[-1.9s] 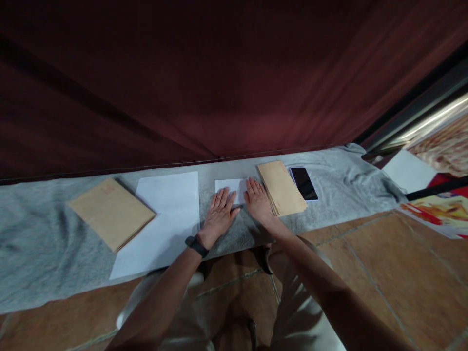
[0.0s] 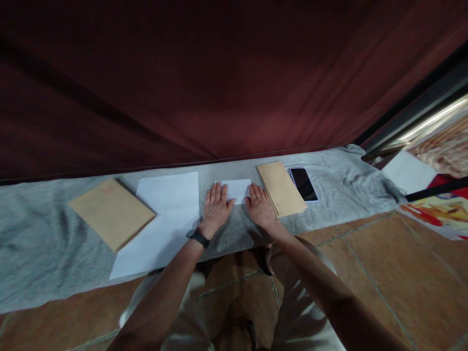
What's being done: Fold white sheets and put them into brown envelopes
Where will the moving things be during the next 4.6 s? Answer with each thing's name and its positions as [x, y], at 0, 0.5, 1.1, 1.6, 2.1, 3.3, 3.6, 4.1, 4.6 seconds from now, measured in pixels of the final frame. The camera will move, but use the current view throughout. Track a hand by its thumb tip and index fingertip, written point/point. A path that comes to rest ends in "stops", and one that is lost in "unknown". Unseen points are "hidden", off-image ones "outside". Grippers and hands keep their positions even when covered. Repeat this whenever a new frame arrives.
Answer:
folded white sheet: [233, 192] [233, 192] [234, 191] [233, 192] [234, 192] [225, 180] [222, 188] [233, 195] [232, 199]
left hand: [232, 201]/[225, 186] [234, 201]/[230, 187] [234, 206]/[243, 195] [237, 208]/[246, 196] [238, 209]/[245, 197] [219, 182]/[224, 180] [212, 183]/[213, 182] [220, 197]/[216, 193] [219, 205]/[211, 191]
right hand: [248, 200]/[250, 187] [251, 196]/[252, 191] [251, 195]/[251, 198] [251, 196]/[249, 197] [252, 197]/[250, 197] [249, 187]/[247, 186] [241, 194]/[240, 193] [248, 194]/[248, 195] unknown

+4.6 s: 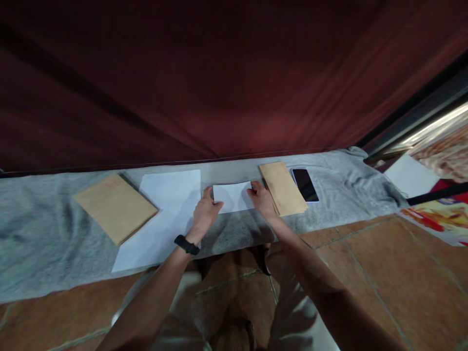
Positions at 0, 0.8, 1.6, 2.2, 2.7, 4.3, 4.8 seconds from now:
folded white sheet: [233, 197] [234, 197] [233, 197] [233, 197] [233, 197] [230, 182] [245, 190]
left hand: [220, 203]/[213, 189] [235, 200]/[232, 187] [228, 204]/[220, 190] [236, 215]/[234, 198] [230, 217]/[222, 199] [226, 194]/[219, 186] [240, 203]/[235, 205]

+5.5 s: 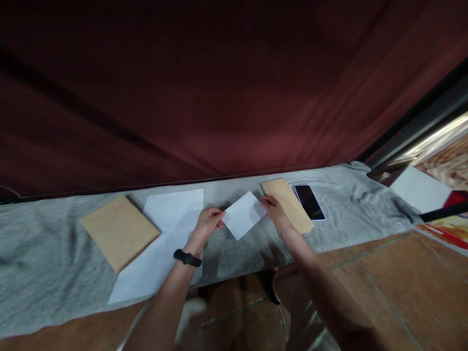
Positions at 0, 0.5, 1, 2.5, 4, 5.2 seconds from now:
left hand: [228, 213]/[223, 217] [228, 208]/[227, 206] [224, 217]/[223, 208] [239, 219]/[232, 206] [231, 218]/[231, 207] [238, 246]/[229, 229]
right hand: [262, 203]/[260, 200] [233, 225]/[231, 212] [234, 217]/[227, 207] [245, 210]/[250, 197] [252, 209]/[255, 198] [249, 226]/[251, 211]

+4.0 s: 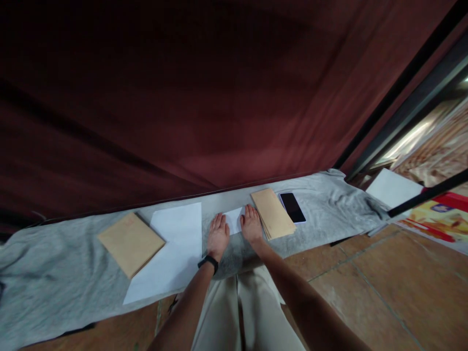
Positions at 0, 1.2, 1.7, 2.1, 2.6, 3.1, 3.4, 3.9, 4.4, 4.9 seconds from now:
folded white sheet: [233, 221] [233, 221] [233, 221] [235, 222] [236, 220] [236, 224] [234, 231] stops
left hand: [226, 226]/[226, 217] [232, 250]/[224, 235] [230, 249]/[224, 236] unknown
right hand: [243, 217]/[246, 207] [241, 232]/[242, 219] [241, 231]/[243, 218] [237, 239]/[236, 226] [240, 234]/[238, 222] [243, 230]/[236, 232] [246, 234]/[241, 238] [239, 233]/[237, 224] [241, 227]/[240, 217] [242, 237]/[240, 226]

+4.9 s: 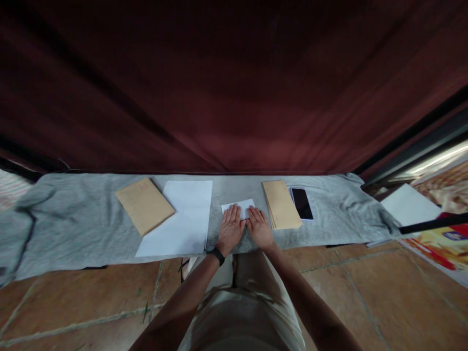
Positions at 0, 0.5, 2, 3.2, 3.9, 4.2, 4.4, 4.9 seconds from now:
folded white sheet: [239, 212] [239, 212] [245, 214] [246, 225] stops
left hand: [243, 221]/[240, 208] [237, 231]/[230, 216] [240, 219]/[241, 220] [236, 223]/[233, 222] [230, 225]/[231, 223] [168, 222]/[169, 218] [148, 229]/[147, 227] [153, 231]/[147, 223]
right hand: [248, 221]/[247, 211] [252, 235]/[251, 221] [256, 220]/[253, 216] [250, 230]/[250, 218] [245, 232]/[243, 220] stops

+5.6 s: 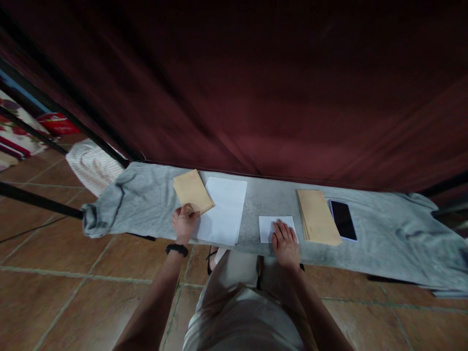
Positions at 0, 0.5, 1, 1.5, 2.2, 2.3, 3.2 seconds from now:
brown envelope: [193, 193] [193, 191] [194, 188] [219, 199] [221, 217] [221, 218] [224, 222]
left hand: [197, 213]/[188, 206] [195, 211]/[185, 208] [189, 208]/[187, 207] [222, 222]/[217, 220] [244, 239]/[239, 234] [244, 240]/[240, 235] [252, 244]/[250, 243]
right hand: [275, 236]/[274, 223] [275, 236]/[274, 223] [275, 236]/[273, 223] [270, 231]/[265, 222] [253, 235]/[250, 232] [253, 235]/[250, 232] [250, 231]/[247, 227]

